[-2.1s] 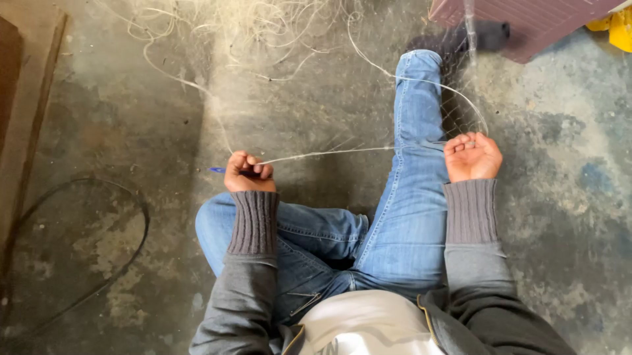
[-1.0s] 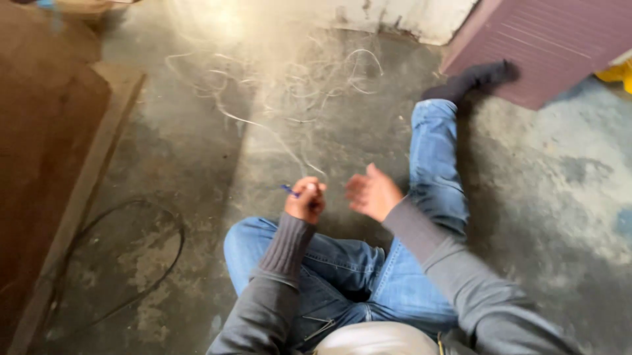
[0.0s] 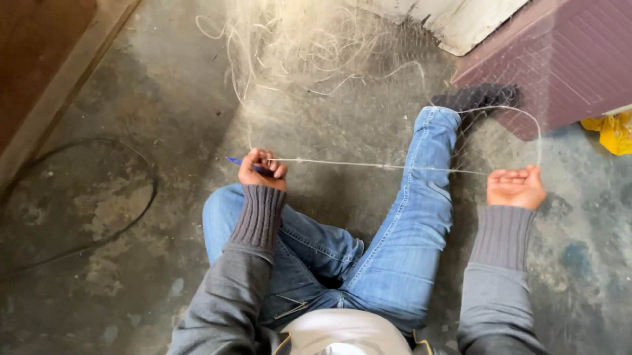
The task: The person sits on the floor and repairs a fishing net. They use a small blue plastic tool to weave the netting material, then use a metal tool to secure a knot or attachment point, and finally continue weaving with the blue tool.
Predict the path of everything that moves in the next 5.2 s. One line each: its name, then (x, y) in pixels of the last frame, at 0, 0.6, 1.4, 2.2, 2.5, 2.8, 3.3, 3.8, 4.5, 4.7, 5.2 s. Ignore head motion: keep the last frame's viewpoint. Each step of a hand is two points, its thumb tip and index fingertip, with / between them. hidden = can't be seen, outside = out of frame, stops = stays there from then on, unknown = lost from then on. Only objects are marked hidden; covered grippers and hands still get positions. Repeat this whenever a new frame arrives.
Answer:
translucent fishing net: (311, 64) (294, 61) (292, 73) (306, 66) (304, 71) (307, 70) (307, 58) (315, 52) (309, 44) (315, 40) (318, 45)
blue plastic netting needle: (238, 162) (303, 167) (233, 160) (298, 160) (279, 158) (254, 156) (209, 165) stops
left hand: (257, 152)/(259, 158) (325, 174)/(323, 176) (254, 143)/(250, 144) (320, 165)/(319, 163) (302, 154)/(304, 158) (277, 150)/(279, 153) (229, 148)/(230, 151) (220, 151)/(227, 145) (215, 154)/(222, 148) stops
right hand: (538, 167)/(530, 169) (359, 157)/(338, 161) (503, 168)/(492, 172) (346, 148)/(325, 158) (377, 158)/(367, 152) (431, 177)/(423, 170) (548, 180)/(539, 171) (576, 181)/(576, 176) (555, 129)/(544, 138) (562, 157)/(553, 163) (579, 186)/(574, 184)

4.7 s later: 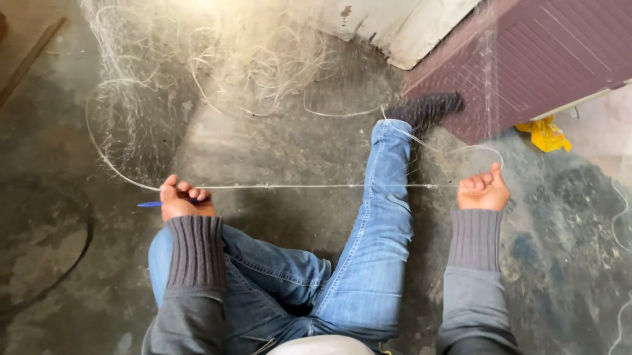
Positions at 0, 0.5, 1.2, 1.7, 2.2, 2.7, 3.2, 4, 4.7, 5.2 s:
translucent fishing net: (262, 64) (265, 70) (283, 68) (276, 73) (259, 75) (285, 69) (298, 74) (276, 70) (265, 70) (263, 65)
blue plastic netting needle: (155, 204) (156, 204) (355, 212) (363, 257) (370, 290) (335, 287) (312, 296) (322, 187) (281, 192) (290, 187)
left hand: (164, 187)/(172, 179) (162, 188)/(173, 179) (366, 197)/(377, 168) (358, 236)/(376, 217) (356, 261)/(377, 239) (330, 261)/(355, 233) (314, 269)/(333, 238) (315, 171)/(334, 142) (270, 178)/(285, 151) (292, 170)/(303, 147)
right hand: (500, 165)/(494, 171) (516, 192)/(512, 190) (486, 224)/(479, 216) (458, 179)/(424, 184) (349, 135)/(341, 130) (529, 135)/(461, 102) (482, 141)/(478, 136) (546, 125)/(468, 121) (523, 112)/(480, 104) (476, 126)/(438, 114)

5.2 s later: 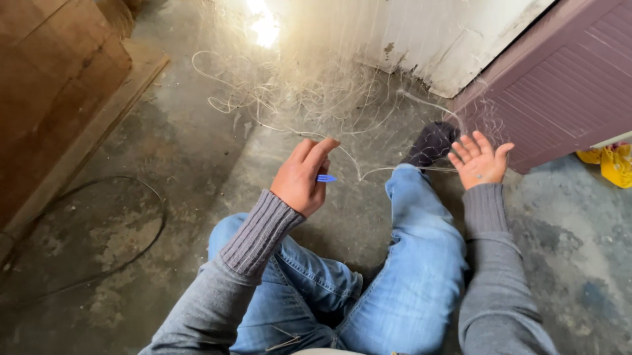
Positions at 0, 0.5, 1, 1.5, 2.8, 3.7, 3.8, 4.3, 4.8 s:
translucent fishing net: (311, 84) (312, 90) (308, 83) (292, 85) (302, 92) (308, 83) (310, 82) (313, 95) (301, 81)
blue plastic netting needle: (325, 178) (314, 188) (282, 219) (251, 270) (274, 236) (377, 249) (381, 256) (391, 266) (353, 275)
left hand: (327, 164)/(338, 144) (319, 170)/(332, 150) (306, 197)/(329, 178) (272, 219)/(297, 184) (305, 204)/(326, 167) (387, 238)/(397, 230) (384, 237)/(394, 231) (372, 247)/(389, 229) (343, 264)/(358, 241)
right hand: (514, 142)/(476, 131) (470, 160)/(439, 152) (349, 164)/(347, 161) (284, 178)/(289, 181) (318, 207)/(330, 181) (421, 201)/(424, 198) (431, 210)/(446, 207) (350, 191)/(343, 197) (448, 101)/(396, 85)

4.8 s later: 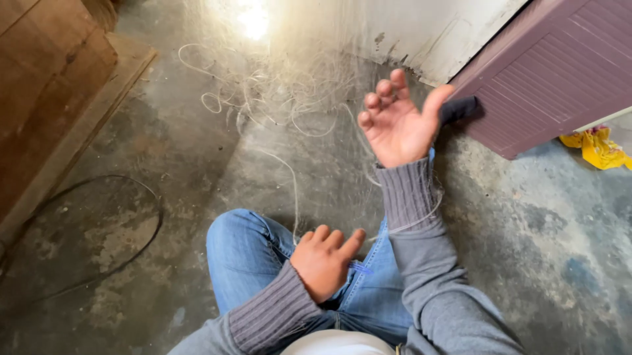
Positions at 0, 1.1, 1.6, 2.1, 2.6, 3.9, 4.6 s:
translucent fishing net: (301, 74) (308, 66) (314, 56) (305, 53) (309, 58) (318, 66) (318, 69)
blue plastic netting needle: (358, 266) (240, 205) (315, 128) (324, 140) (326, 145) (335, 150) (349, 159)
left hand: (348, 256)/(362, 232) (249, 171)/(265, 156) (337, 109)/(356, 85) (328, 116)/(343, 106) (326, 121)/(340, 108) (342, 124)/(359, 111) (386, 136)/(383, 134)
right hand: (448, 91)/(397, 76) (514, 105)/(429, 124) (517, 114)/(433, 132) (524, 110)/(451, 117) (514, 109)/(429, 93) (514, 141)/(433, 126) (508, 147)/(415, 125)

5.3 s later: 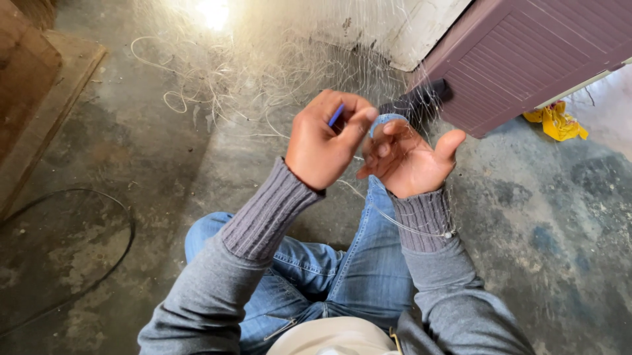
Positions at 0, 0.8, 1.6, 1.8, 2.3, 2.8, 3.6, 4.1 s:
translucent fishing net: (281, 64) (286, 62) (273, 71) (263, 77) (267, 92) (288, 141) (315, 70) (294, 24)
blue plastic netting needle: (336, 115) (327, 138) (355, 285) (367, 344) (358, 271) stops
metal nail clipper: (280, 326) (280, 326) (280, 326) (280, 326) (280, 326) outside (346, 130) (344, 87)
left hand: (371, 111)/(366, 114) (359, 125)/(353, 129) outside outside (268, 328)/(268, 307) (271, 352)/(266, 329) (331, 159)/(301, 107) (340, 133)/(320, 94)
right hand: (464, 138)/(390, 130) (435, 134)/(374, 126) (446, 124)/(392, 120) (445, 121)/(392, 118) (467, 117)/(400, 115) (516, 118)/(431, 105) (442, 127)/(403, 129) (421, 122)/(385, 111)

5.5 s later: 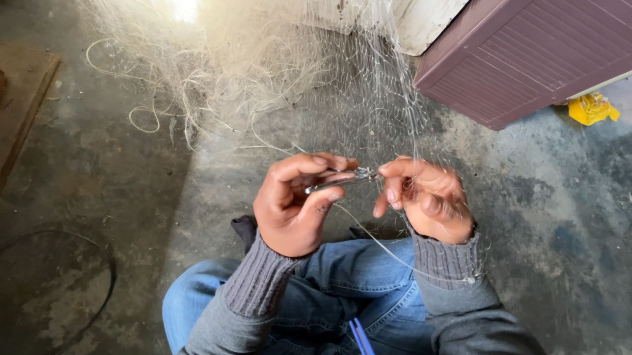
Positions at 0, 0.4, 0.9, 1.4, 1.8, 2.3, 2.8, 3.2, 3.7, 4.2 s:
translucent fishing net: (272, 69) (266, 66) (263, 61) (255, 61) (255, 60) (262, 61) (265, 65) (267, 68) stops
metal nail clipper: (341, 178) (341, 180) (274, 165) (306, 182) (296, 177) (282, 172) (288, 170) (293, 205) (344, 230) (347, 225)
left hand: (337, 190)/(319, 170) (336, 192)/(320, 174) (266, 154)/(275, 135) (341, 176)/(338, 175) (329, 170)/(326, 174) (312, 158)/(309, 168) (318, 156)/(314, 164) (310, 176)/(318, 173) (354, 201)/(361, 193) (358, 196)/(362, 185)
right hand: (429, 202)/(384, 170) (433, 202)/(387, 174) (499, 183)/(441, 174) (481, 171)/(425, 168) (513, 172)/(454, 179) (501, 166)/(442, 168) (499, 177)/(434, 165) (477, 233)/(410, 176) (465, 238)/(410, 177) (459, 247)/(407, 182)

